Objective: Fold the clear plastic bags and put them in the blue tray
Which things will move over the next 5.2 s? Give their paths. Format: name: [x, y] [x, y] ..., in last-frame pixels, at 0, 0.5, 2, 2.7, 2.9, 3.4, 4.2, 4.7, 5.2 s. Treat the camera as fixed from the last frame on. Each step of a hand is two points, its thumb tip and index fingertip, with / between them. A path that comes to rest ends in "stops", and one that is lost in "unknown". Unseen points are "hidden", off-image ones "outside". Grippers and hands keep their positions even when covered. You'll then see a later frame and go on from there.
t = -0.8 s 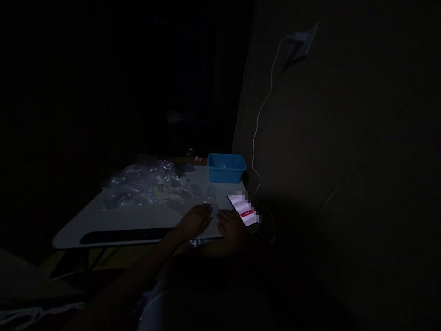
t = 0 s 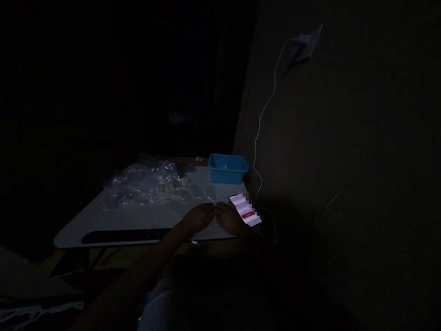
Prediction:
right hand: [217, 215]/[213, 211] [223, 224]/[219, 220] [232, 211]/[225, 207] [224, 200]/[214, 194] [225, 199]/[215, 191] [228, 209]/[217, 205] [228, 211]/[219, 213] [234, 222]/[224, 221] [238, 235]/[230, 232]

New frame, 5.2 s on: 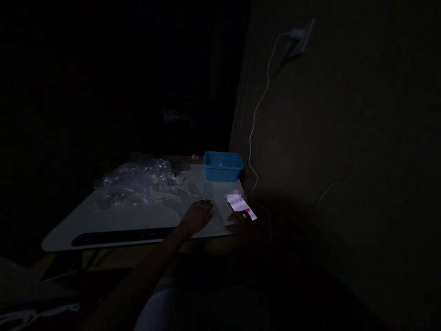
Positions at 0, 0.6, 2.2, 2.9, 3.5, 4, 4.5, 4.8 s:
clear plastic bag: [210, 216] [211, 217] [201, 218] [203, 218] [203, 218] [198, 219] stops
right hand: [233, 232]/[225, 229] [224, 212]/[215, 200] [213, 211]/[204, 204] stops

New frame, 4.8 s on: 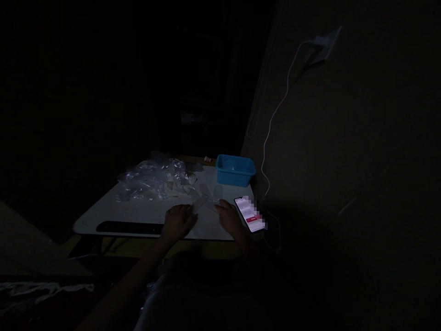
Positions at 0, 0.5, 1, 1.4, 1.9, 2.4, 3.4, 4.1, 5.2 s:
clear plastic bag: [207, 220] [208, 221] [207, 221] [207, 221] [207, 221] [208, 221] [205, 219] [205, 213] [207, 211]
left hand: [195, 214]/[193, 207] [202, 221]/[204, 214] [186, 215]/[186, 211] [193, 217]/[192, 214] [196, 242]/[191, 259] [199, 232]/[197, 242] [189, 227]/[192, 222] [194, 208]/[199, 203] [196, 209]/[201, 202]
right hand: [222, 214]/[214, 206] [222, 214]/[213, 206] [222, 214]/[213, 206] [222, 214]/[213, 206] [222, 214]/[213, 206] [222, 213]/[213, 207] [218, 216]/[212, 210] [202, 235]/[197, 229] [218, 213]/[212, 207]

